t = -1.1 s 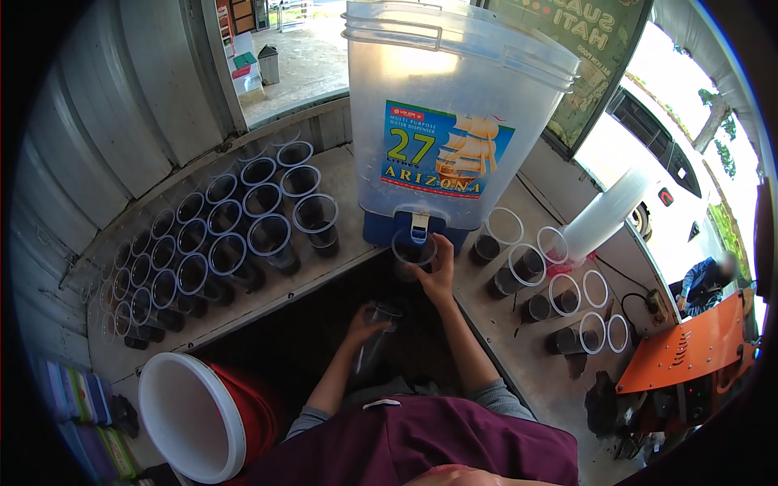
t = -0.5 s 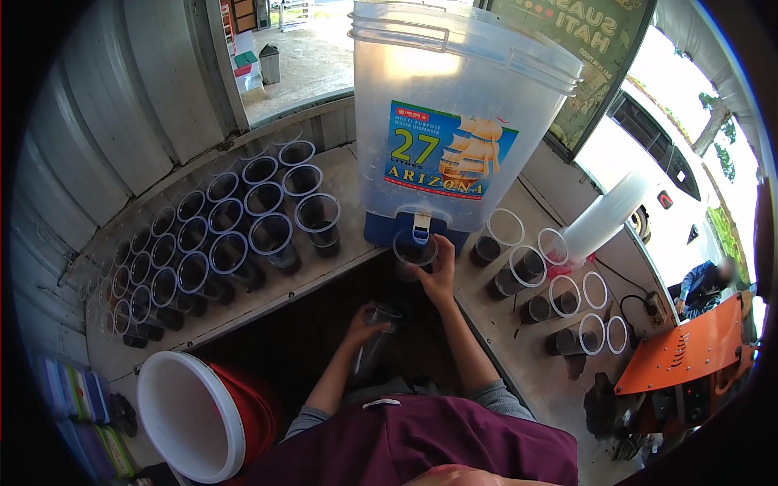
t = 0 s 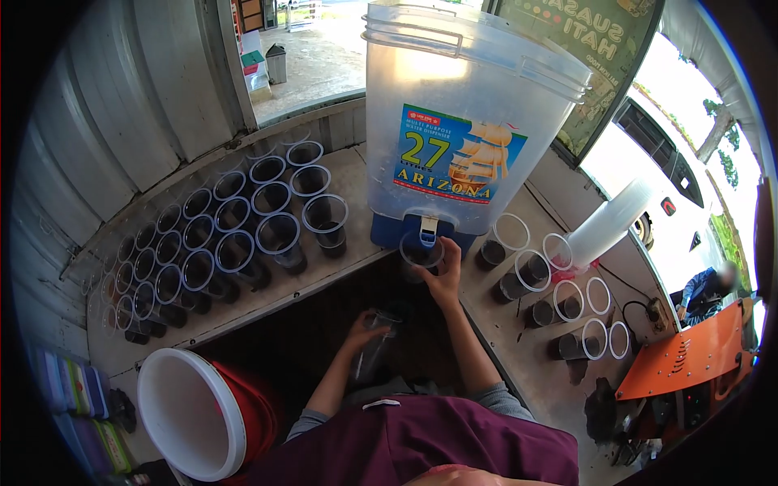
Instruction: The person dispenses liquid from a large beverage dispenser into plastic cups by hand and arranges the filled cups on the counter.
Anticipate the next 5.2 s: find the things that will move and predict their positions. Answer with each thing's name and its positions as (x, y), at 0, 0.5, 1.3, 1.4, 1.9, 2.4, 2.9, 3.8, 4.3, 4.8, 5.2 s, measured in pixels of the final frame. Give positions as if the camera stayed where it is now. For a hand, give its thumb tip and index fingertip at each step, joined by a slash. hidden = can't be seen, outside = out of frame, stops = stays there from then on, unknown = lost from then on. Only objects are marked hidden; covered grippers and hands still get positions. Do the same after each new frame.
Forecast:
clear plastic cup with dark drink: (421, 255) (422, 254) (421, 255) (421, 255) (420, 254) (420, 254) (462, 333) (593, 384) stops
short stack of clear plastic cups: (373, 345) (367, 349) (369, 348) (369, 349) (368, 353) (367, 358) (389, 371) (559, 388) (711, 222) (637, 189) (645, 192)
left hand: (389, 330)/(375, 312) (380, 325)/(363, 317) (378, 325)/(363, 317) (379, 325)/(362, 317) (380, 327)/(364, 320) (380, 333)/(361, 324) (406, 357)/(389, 339) (560, 342)/(583, 346) (500, 400)/(521, 395) (436, 448)/(457, 433) (452, 447)/(467, 434)
right hand: (414, 270)/(441, 239) (415, 267)/(443, 238) (415, 268)/(433, 245) (416, 267)/(433, 246) (417, 267)/(432, 245) (415, 267)/(432, 243) (464, 355)/(491, 310) (581, 425)/(607, 409) (701, 227)/(710, 215) (631, 197)/(639, 179) (649, 170)/(672, 150)

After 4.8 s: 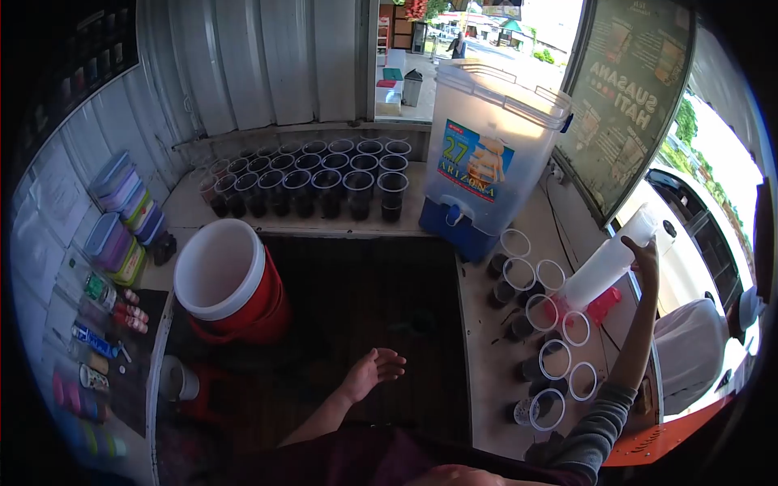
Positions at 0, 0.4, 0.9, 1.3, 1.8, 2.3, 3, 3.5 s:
short stack of clear plastic cups: (635, 234) (634, 231) (649, 217) (679, 188) (681, 153) (714, 191) (636, 234) (636, 234)
empty clear plastic cup: hidden hidden hidden hidden hidden (608, 168) (450, 256) (438, 338)
left hand: (372, 349)/(394, 354) (383, 353)/(401, 358) (494, 308)/(502, 308) (627, 199)/(634, 200) (637, 180)/(641, 176) (585, 172)/(582, 167) (433, 243)/(425, 229) (431, 339)/(420, 302)
right hand: (624, 238)/(643, 231) (640, 210)/(669, 197) (665, 191)/(680, 186) (711, 172)/(725, 169) (658, 154)/(726, 169) (675, 182)/(723, 219) (631, 255)/(664, 258) (553, 453)/(564, 446)

